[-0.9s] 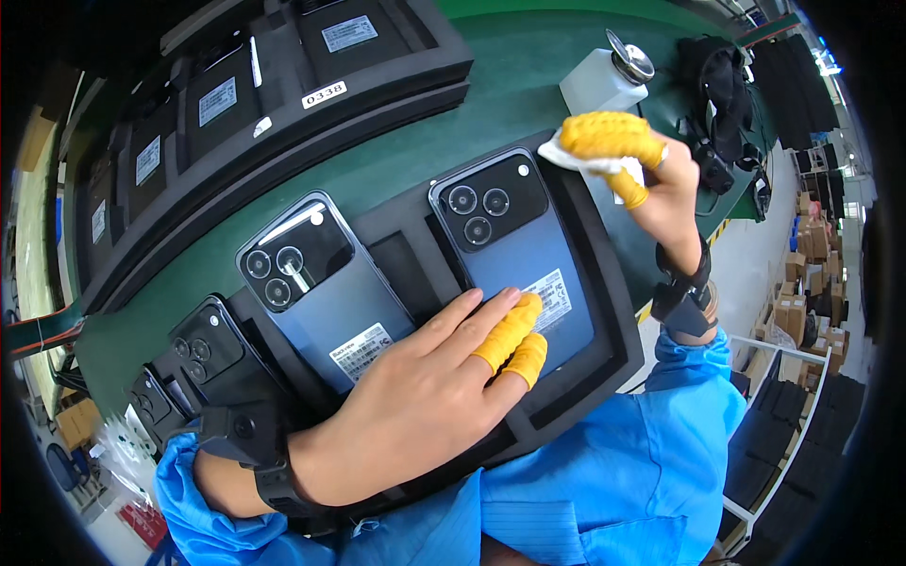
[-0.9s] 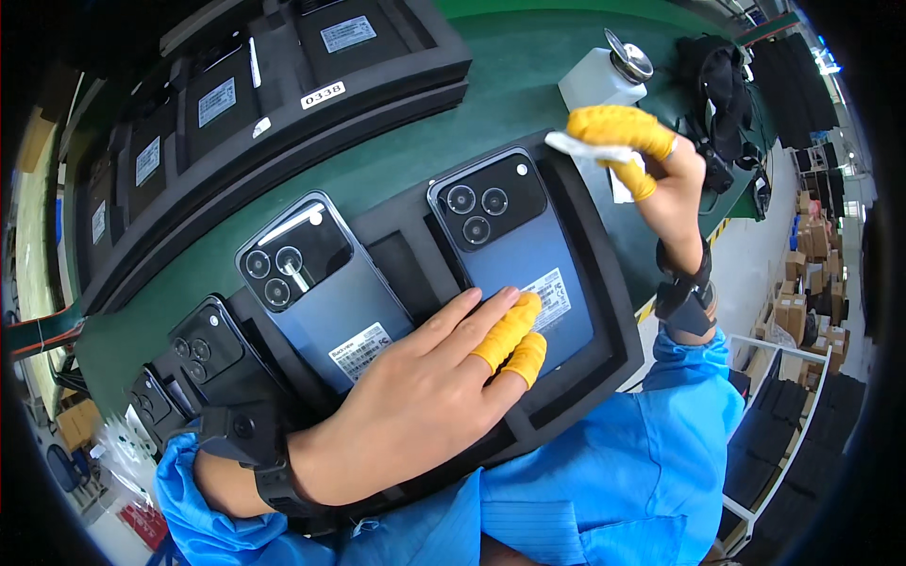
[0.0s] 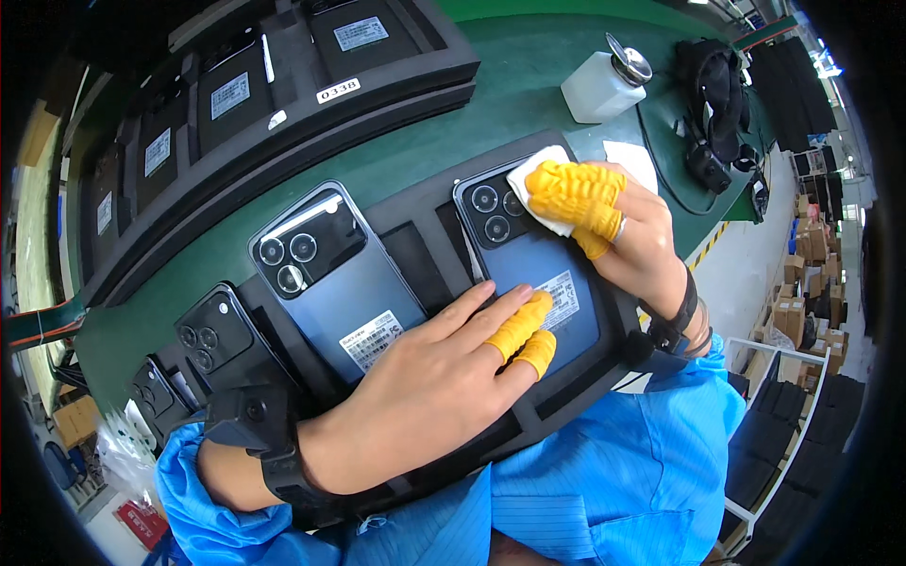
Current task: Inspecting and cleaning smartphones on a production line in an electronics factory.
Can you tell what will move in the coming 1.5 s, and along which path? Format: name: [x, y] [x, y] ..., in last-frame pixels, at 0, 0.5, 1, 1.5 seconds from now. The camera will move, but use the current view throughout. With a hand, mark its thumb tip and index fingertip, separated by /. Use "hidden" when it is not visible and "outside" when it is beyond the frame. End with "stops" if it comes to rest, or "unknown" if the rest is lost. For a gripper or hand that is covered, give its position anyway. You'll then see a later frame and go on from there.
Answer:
white cleaning cloth: [541, 187] [518, 249] [611, 148] [588, 160]
left hand: [509, 384]/[524, 353] [504, 385]/[526, 352] [507, 373]/[502, 356] [504, 381]/[498, 363]
right hand: [568, 226]/[550, 197] [562, 291]/[537, 271] [620, 159]/[609, 130] [590, 164]/[579, 151]

